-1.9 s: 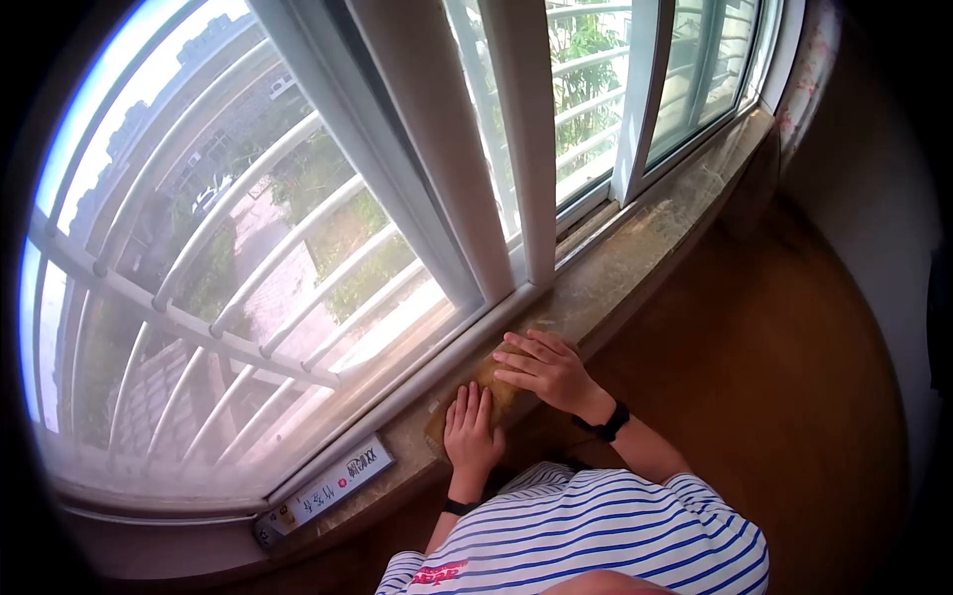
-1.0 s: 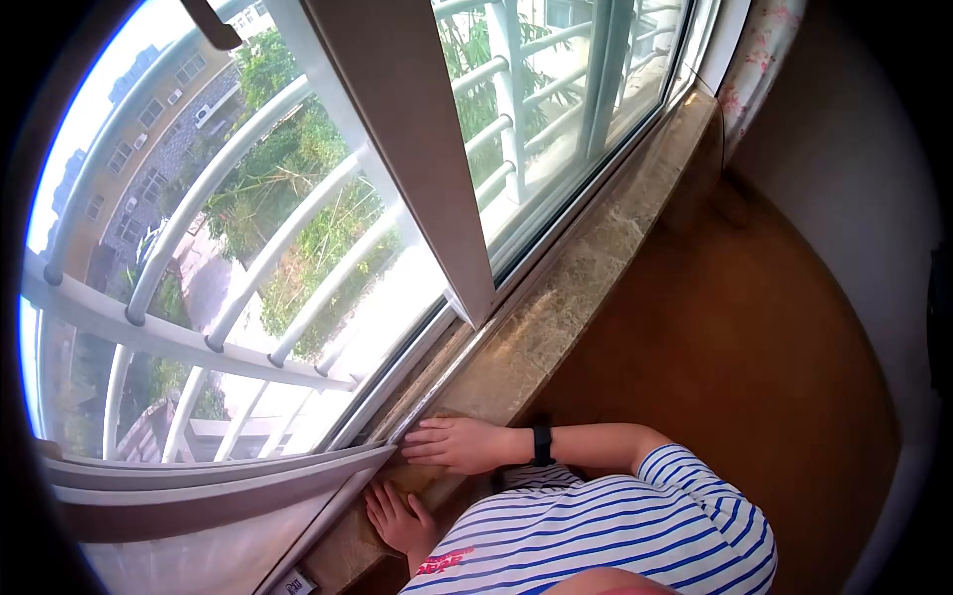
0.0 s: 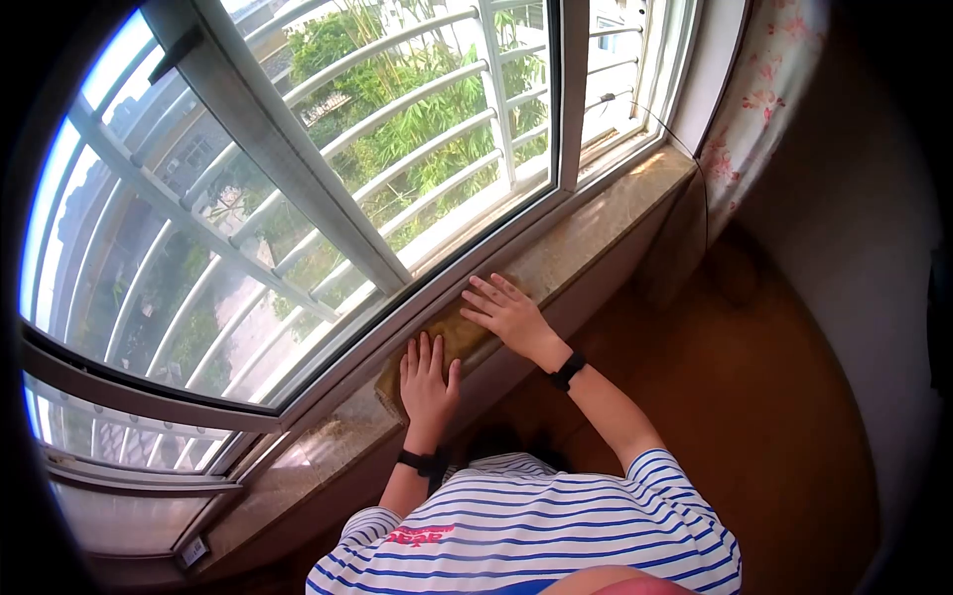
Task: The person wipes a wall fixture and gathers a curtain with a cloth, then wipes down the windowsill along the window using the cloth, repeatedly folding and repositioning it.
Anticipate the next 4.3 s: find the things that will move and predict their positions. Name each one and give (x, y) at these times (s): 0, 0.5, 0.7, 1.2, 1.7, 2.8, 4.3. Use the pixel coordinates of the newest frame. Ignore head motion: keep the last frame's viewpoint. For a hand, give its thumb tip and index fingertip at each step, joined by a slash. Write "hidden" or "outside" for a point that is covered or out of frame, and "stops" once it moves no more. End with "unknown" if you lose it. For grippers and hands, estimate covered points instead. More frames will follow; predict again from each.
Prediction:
mustard-brown cleaning cloth: (451, 338) (472, 314) (503, 291) (635, 199) (621, 203) (675, 223) (498, 405)
left hand: (456, 365)/(438, 340) (469, 341)/(448, 321) (504, 311)/(481, 297) (639, 223)/(630, 194) (637, 221)/(621, 206) (677, 250)/(678, 230) (467, 465)/(462, 440)
right hand: (491, 320)/(463, 308) (494, 323)/(476, 306) (533, 287)/(512, 277) (650, 193)/(639, 185) (604, 184)/(595, 189) (686, 227)/(674, 211) (536, 403)/(511, 358)

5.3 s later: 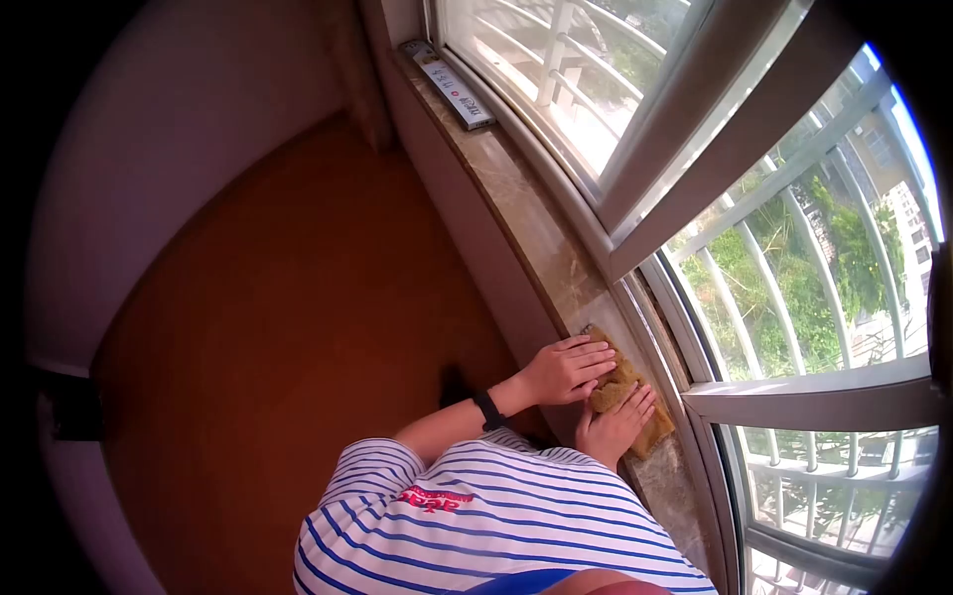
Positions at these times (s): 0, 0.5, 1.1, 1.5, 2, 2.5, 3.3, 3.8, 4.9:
mustard-brown cleaning cloth: (619, 387) (542, 228) (510, 162) (496, 127) (520, 126) (579, 181) (668, 310) (716, 449) outside
left hand: (592, 380)/(613, 362) (516, 224)/(529, 207) (483, 167)/(498, 148) (473, 130)/(486, 111) (491, 138)/(515, 117) (556, 189)/(577, 167) (639, 307)/(660, 285) (697, 442)/(719, 421) outside/(748, 590)
right hand: (586, 400)/(636, 381) (527, 247)/(561, 226) (489, 176)/(526, 165) (487, 142)/(512, 127) (509, 142)/(524, 123) (572, 194)/(594, 181) (656, 330)/(683, 316) (707, 471)/(729, 460) outside

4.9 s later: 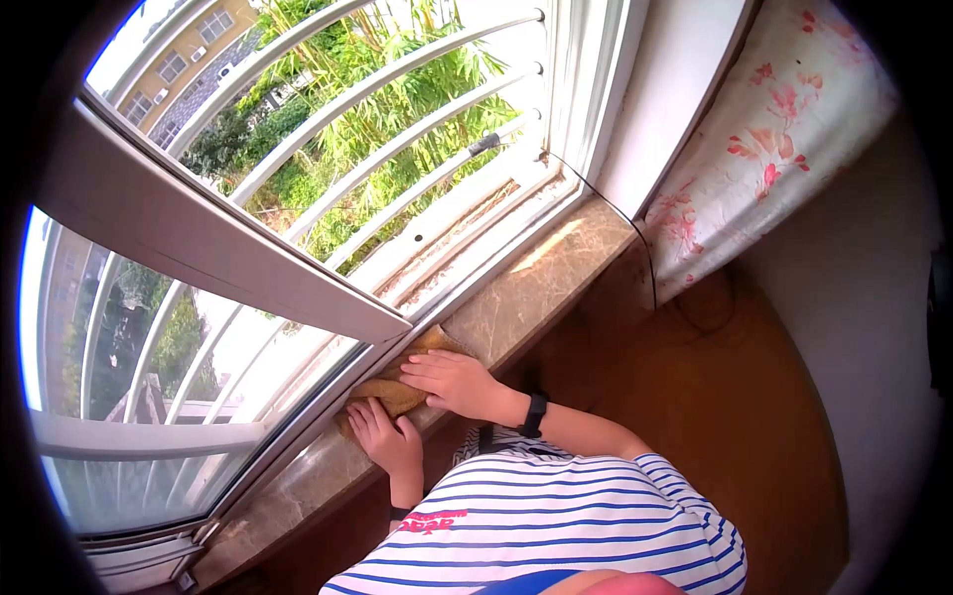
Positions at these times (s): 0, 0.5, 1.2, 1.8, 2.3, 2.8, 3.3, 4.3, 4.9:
mustard-brown cleaning cloth: (396, 387) (472, 333) (585, 257) (560, 352) (523, 352) (516, 340) (509, 305) (524, 271) (558, 338)
left hand: (395, 417)/(367, 395) (472, 367)/(443, 344) (605, 284)/(574, 257) (497, 429)/(497, 405) (457, 444)/(464, 416) (434, 380)/(413, 377) (394, 379)/(380, 378) (400, 347)/(390, 328) (504, 436)/(502, 425)
right hand: (429, 400)/(404, 375) (505, 330)/(484, 315) (612, 261)/(592, 237) (609, 285)/(596, 281) (608, 319)/(588, 316) (567, 278)/(556, 255) (583, 194)/(577, 186) (615, 167)/(601, 157) (654, 301)/(642, 297)

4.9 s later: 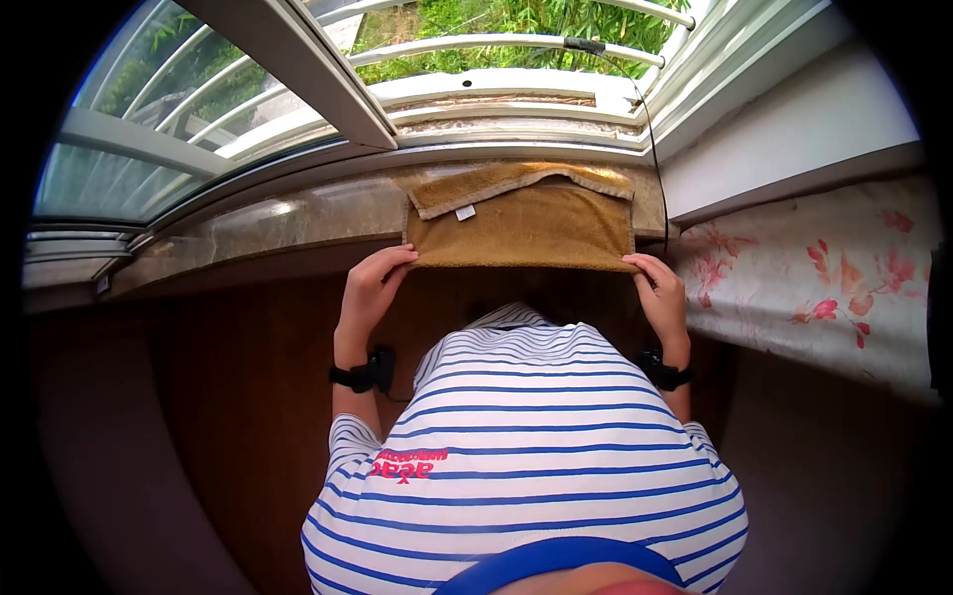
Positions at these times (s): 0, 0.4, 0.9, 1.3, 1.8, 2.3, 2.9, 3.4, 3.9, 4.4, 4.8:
mustard-brown cleaning cloth: (520, 220) (524, 207) (525, 160) (520, 226) (518, 201) (517, 204) (512, 218) (280, 275) (225, 288) (183, 294) (156, 302)
left hand: (406, 267)/(411, 255) (399, 208)/(402, 195) (362, 201)/(369, 186) (398, 259)/(402, 246) (498, 213)/(492, 180) (512, 218)/(506, 184) (512, 251)/(506, 216) (289, 292)/(272, 274) (226, 298)/(216, 283) (184, 305)/(177, 291) (158, 313)/(152, 302)
right hand: (637, 273)/(628, 258) (650, 203)/(642, 197) (681, 215)/(674, 200) (640, 244)/(637, 233) (571, 210)/(568, 183) (570, 218)/(574, 183) (547, 233)/(563, 196) (300, 295)/(283, 261) (232, 300)/(219, 281) (186, 303)/(179, 290) (160, 305)/(154, 297)

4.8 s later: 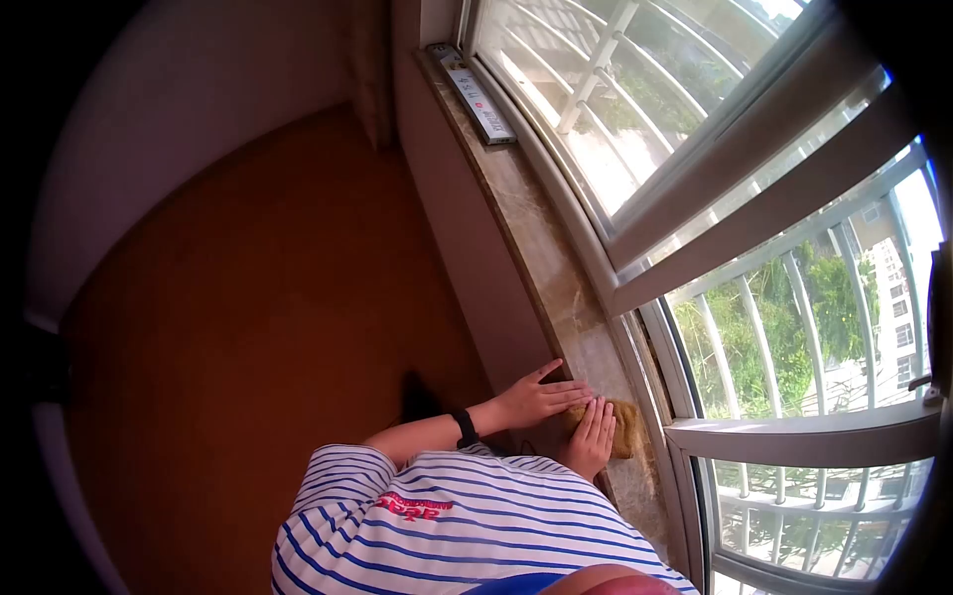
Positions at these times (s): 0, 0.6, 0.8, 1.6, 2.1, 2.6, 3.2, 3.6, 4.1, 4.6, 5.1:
mustard-brown cleaning cloth: (593, 419) (521, 276) (508, 226) (435, 89) (429, 51) (434, 55) (472, 80) (467, 100) (489, 178) (721, 151) (693, 238)
left hand: (560, 403)/(587, 397) (473, 264)/(491, 241) (470, 244)/(492, 232) (411, 95)/(430, 85) (422, 47)/(423, 48) (428, 50)/(423, 50) (465, 71)/(462, 71) (467, 80)/(480, 78) (509, 145)/(517, 143) (676, 130)/(699, 111) (667, 238)/(696, 217)
right hand: (581, 420)/(594, 399) (520, 276)/(535, 254) (498, 210)/(507, 194) (438, 94)/(448, 81) (429, 55)/(430, 45) (434, 62)/(435, 53) (467, 97)/(482, 91) (446, 129)/(459, 131) (469, 230)/(478, 230) (729, 194)/(783, 219) (694, 280)/(724, 278)

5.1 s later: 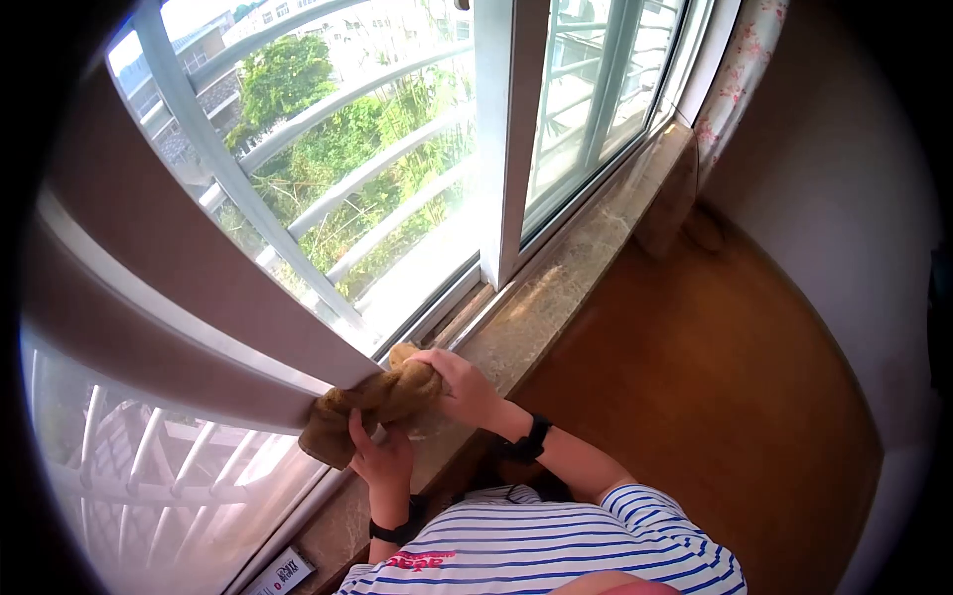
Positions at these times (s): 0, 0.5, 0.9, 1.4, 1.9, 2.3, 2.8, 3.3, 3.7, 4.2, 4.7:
mustard-brown cleaning cloth: (375, 402) (571, 216) (606, 227) (617, 196) (624, 183) (636, 235) (645, 240) (641, 250) (640, 268) (550, 396) (495, 448)
left hand: (382, 425)/(346, 404) (521, 254)/(533, 213) (591, 268)/(591, 259) (582, 231)/(581, 212) (570, 218)/(565, 207) (621, 298)/(622, 282) (618, 284)/(609, 273) (643, 252)/(627, 242) (650, 271)/(635, 254) (558, 405)/(539, 385) (496, 454)/(471, 449)
right hand: (426, 388)/(411, 355) (623, 194)/(614, 169) (652, 222)/(643, 218) (641, 159)/(629, 150) (644, 148)/(637, 136) (673, 217)/(668, 213) (663, 211)/(656, 207) (665, 247)/(651, 234) (666, 276)/(646, 258) (596, 408)/(560, 385) (542, 458)/(503, 436)

